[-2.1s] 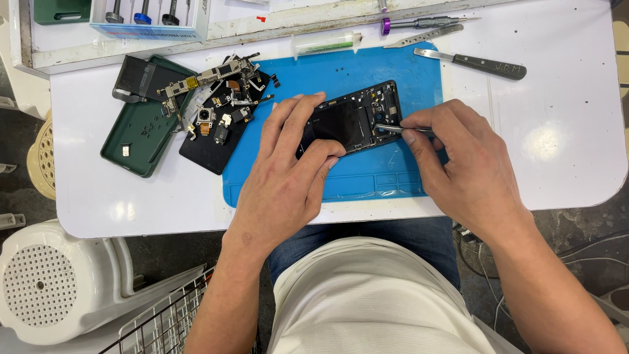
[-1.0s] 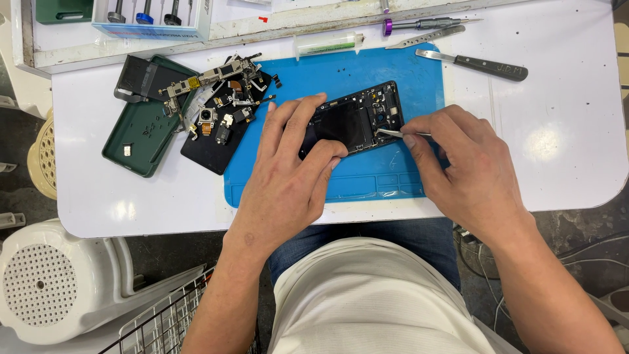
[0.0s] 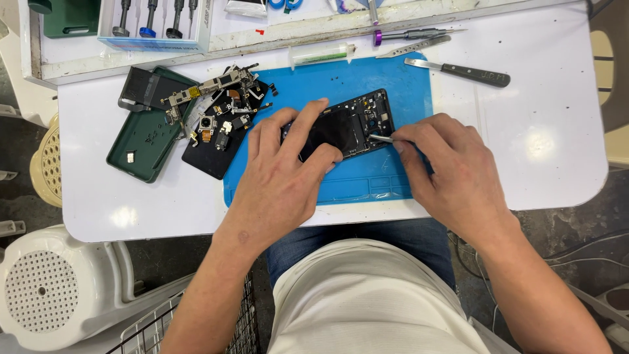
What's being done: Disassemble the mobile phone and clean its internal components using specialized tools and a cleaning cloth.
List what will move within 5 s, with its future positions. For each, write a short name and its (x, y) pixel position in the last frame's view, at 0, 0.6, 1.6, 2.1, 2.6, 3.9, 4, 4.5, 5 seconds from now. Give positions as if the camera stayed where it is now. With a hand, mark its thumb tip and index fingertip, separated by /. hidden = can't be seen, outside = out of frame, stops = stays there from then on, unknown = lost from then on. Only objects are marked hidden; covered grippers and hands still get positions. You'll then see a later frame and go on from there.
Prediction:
curved metal tweezers: (403, 143) (408, 142) (400, 141) (396, 153) (404, 135) (408, 134) (409, 130) (409, 134) (415, 131)
left hand: (319, 155)/(331, 158) (327, 158)/(330, 159) (322, 163)/(331, 165) (318, 171)/(323, 171) (327, 158)/(331, 158) (329, 156)/(335, 154) stops
right hand: (407, 143)/(398, 141) (408, 143)/(402, 136) (400, 150)/(396, 145) (395, 153)/(390, 145) (407, 136)/(404, 131) (407, 134)/(406, 125) (409, 134)/(407, 127) (408, 138)/(406, 129) (419, 133)/(416, 127)

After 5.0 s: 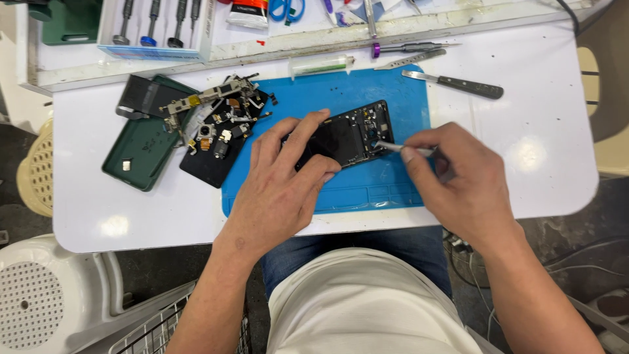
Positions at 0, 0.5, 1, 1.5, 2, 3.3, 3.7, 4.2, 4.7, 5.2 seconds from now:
curved metal tweezers: (410, 149) (443, 107) stops
precision screwdriver with purple cap: (414, 47) (414, 47) (383, 44) (352, 6) (331, 32) (419, 68) (433, 110) (436, 109) (433, 113) (420, 130)
left hand: (326, 170)/(333, 169) (296, 168)/(325, 164) (297, 161)/(321, 165) (290, 151)/(318, 155) (290, 149)/(318, 153) (295, 147)/(322, 150) (299, 143)/(331, 147) stops
right hand: (414, 150)/(411, 144) (456, 105)/(447, 96) (399, 43)/(404, 35) (366, 27)/outside (336, 48)/outside (437, 67)/(488, 4) (428, 114)/(480, 59) (426, 112)/(481, 58) (426, 118)/(482, 63) (424, 138)/(473, 90)

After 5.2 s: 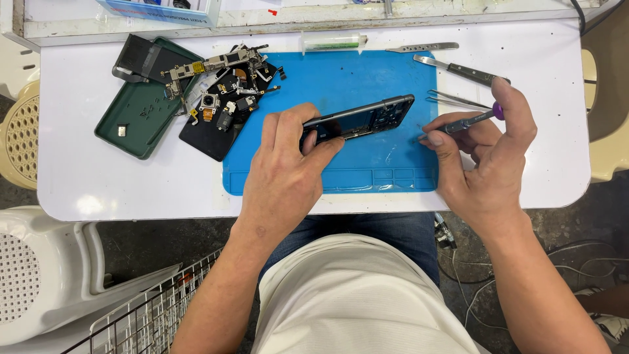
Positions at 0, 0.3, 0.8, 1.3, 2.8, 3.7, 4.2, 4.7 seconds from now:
precision screwdriver with purple cap: (459, 125) (460, 124) (460, 123) (431, 118) (394, 124) (373, 120) (379, 141) (403, 125)
left hand: (308, 133)/(338, 138) (309, 133)/(338, 137) (308, 133)/(339, 138) (329, 155)/(337, 144) (350, 150)/(333, 151) (346, 152)/(330, 153) stops
right hand: (436, 136)/(495, 90) (436, 134)/(497, 88) (437, 134)/(498, 86) (403, 127)/(474, 76) (376, 131)/(413, 92) (389, 101)/(364, 86) (367, 151)/(370, 131) (383, 142)/(436, 74)

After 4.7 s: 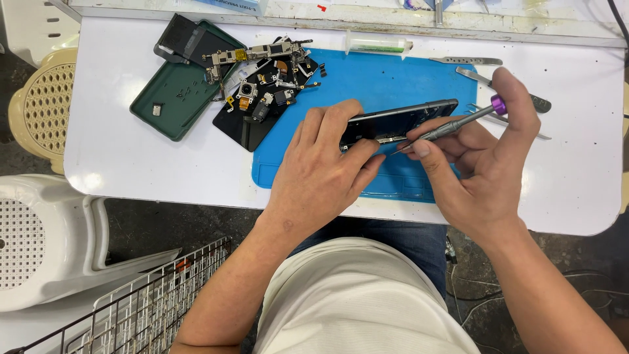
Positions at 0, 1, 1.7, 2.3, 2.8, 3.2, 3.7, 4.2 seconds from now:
precision screwdriver with purple cap: (445, 129) (434, 121) (456, 118) (444, 122) (442, 123) (429, 125) (416, 119) (411, 118)
right hand: (420, 144)/(491, 81) (408, 135)/(480, 73) (426, 128)/(512, 74) (420, 133)/(498, 84) (420, 133)/(491, 86) (415, 136)/(454, 87) (436, 99)/(424, 83) (427, 97)/(417, 77)

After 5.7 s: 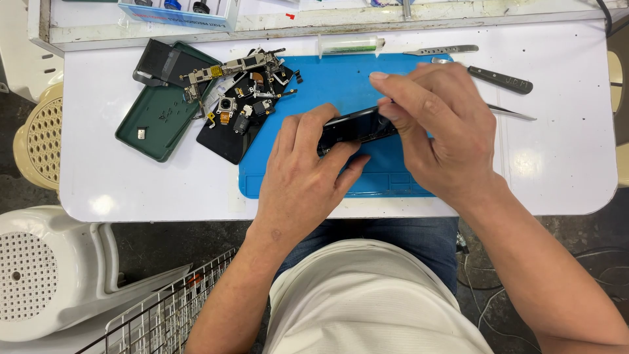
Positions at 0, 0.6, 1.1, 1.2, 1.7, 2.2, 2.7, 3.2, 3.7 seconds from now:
precision screwdriver with purple cap: (383, 116) (414, 125) (552, 50) outside (391, 11) (389, 15) (552, 32) (422, 135) (421, 135)
left hand: (365, 151)/(348, 148) (364, 150)/(348, 146) (367, 150)/(349, 150) (367, 150)/(350, 148) (364, 148)/(348, 147) (365, 149)/(350, 146) (326, 134)/(348, 112) (344, 137)/(346, 101) (341, 136)/(349, 102)
right hand: (392, 95)/(380, 78) (429, 104)/(424, 85) (503, 55)/(533, 39) (477, 18)/outside (374, 28)/outside (372, 31)/outside (518, 30)/(547, 19) (403, 149)/(449, 97) (404, 146)/(449, 97)

